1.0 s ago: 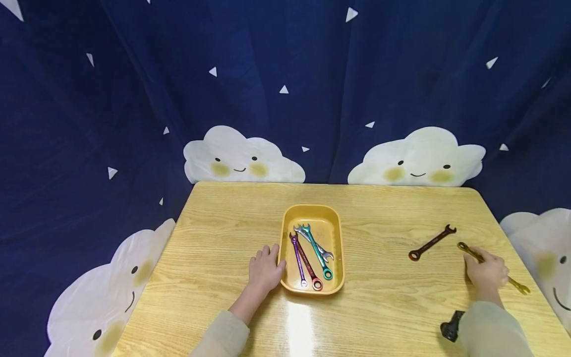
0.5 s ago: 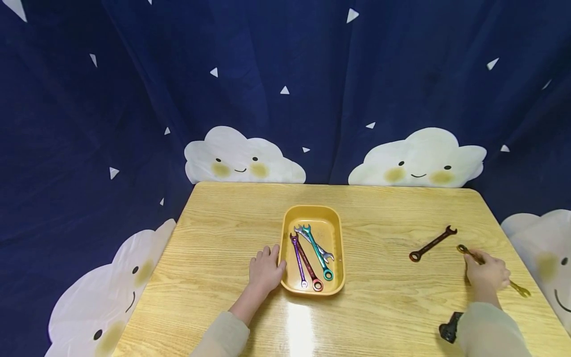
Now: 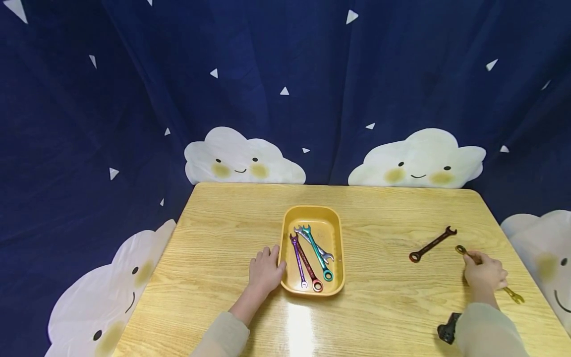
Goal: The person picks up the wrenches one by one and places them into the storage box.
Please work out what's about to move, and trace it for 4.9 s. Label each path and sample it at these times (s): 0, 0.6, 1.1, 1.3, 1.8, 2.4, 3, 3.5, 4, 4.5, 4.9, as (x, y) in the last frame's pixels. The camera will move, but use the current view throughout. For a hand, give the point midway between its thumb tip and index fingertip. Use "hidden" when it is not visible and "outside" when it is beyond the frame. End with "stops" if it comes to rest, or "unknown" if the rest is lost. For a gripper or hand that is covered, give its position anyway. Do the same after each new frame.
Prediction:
gold ratchet wrench: (489, 274) (487, 275) (485, 277) (486, 277) (485, 277) (481, 276) (475, 269) (466, 260) (453, 252) (440, 247) (431, 243)
right hand: (471, 253) (469, 254) (471, 254) (470, 256) (472, 254) (471, 252) (465, 246) (458, 236) (445, 229) (432, 224) (423, 222)

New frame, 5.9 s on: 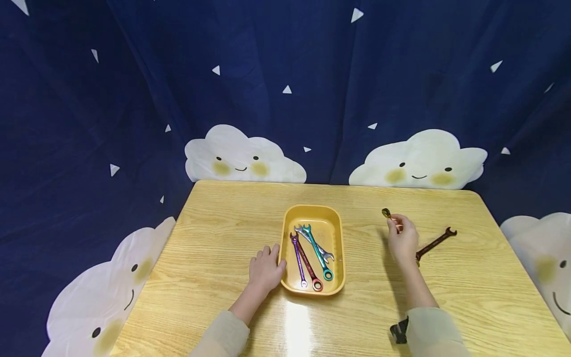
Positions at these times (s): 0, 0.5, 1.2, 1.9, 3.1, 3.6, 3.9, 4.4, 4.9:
gold ratchet wrench: (401, 237) (383, 233) (360, 227) (339, 223) (326, 229) (326, 235) (326, 238) (326, 240) (325, 244)
right hand: (392, 218) (373, 214) (350, 209) (331, 205) (318, 211) (318, 216) (319, 220) (319, 223) (318, 226)

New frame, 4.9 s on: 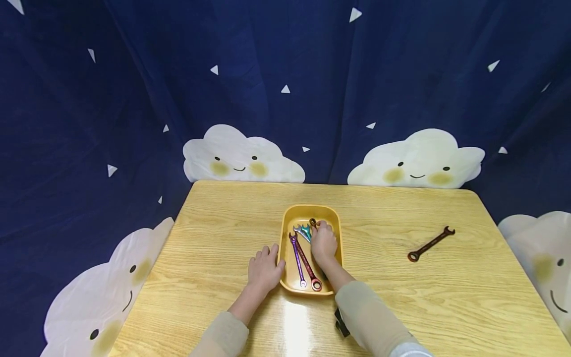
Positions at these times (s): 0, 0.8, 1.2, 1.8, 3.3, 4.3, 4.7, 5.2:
right hand: (317, 226) (317, 231) (317, 231) (316, 228) (337, 211) (377, 210) (393, 214) (414, 220)

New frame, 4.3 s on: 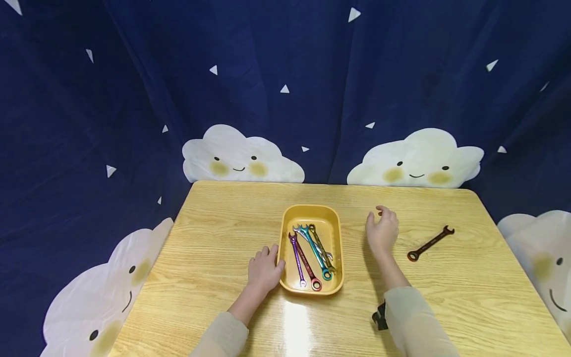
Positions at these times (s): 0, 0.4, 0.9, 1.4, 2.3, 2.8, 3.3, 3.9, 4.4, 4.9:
right hand: (376, 210) (393, 213) (413, 219) (430, 227) (443, 235) stops

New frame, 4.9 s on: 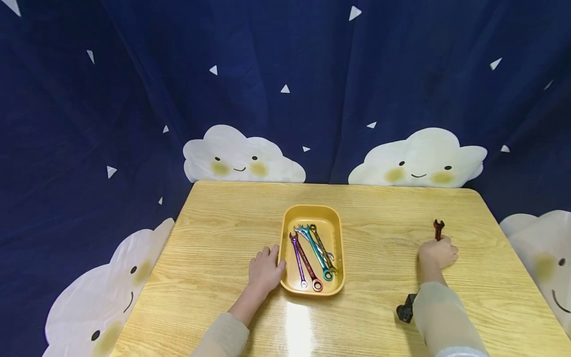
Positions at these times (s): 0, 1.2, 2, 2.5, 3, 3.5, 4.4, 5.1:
dark reddish-brown ratchet wrench: (435, 247) (434, 239) (422, 231) (410, 225) (398, 219) (382, 218) (355, 218) (335, 218)
right hand: (444, 239) (440, 234) (425, 225) (412, 218) (400, 212) (383, 211) (356, 212) (335, 213)

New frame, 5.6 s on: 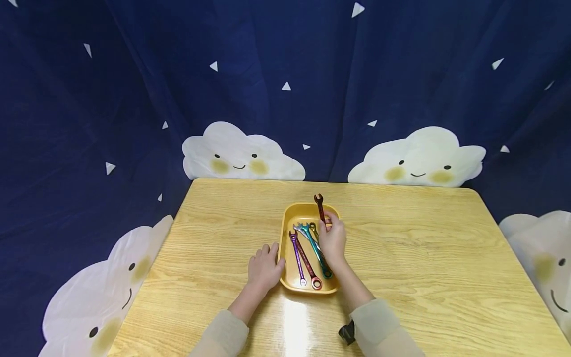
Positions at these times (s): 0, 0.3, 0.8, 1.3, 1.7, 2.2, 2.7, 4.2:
dark reddish-brown ratchet wrench: (324, 222) (320, 227) (315, 237) (315, 243) (316, 246) (317, 250) (316, 253) (317, 256)
right hand: (324, 217) (320, 222) (314, 229) (314, 234) (317, 237) (320, 239) (320, 242) (317, 235)

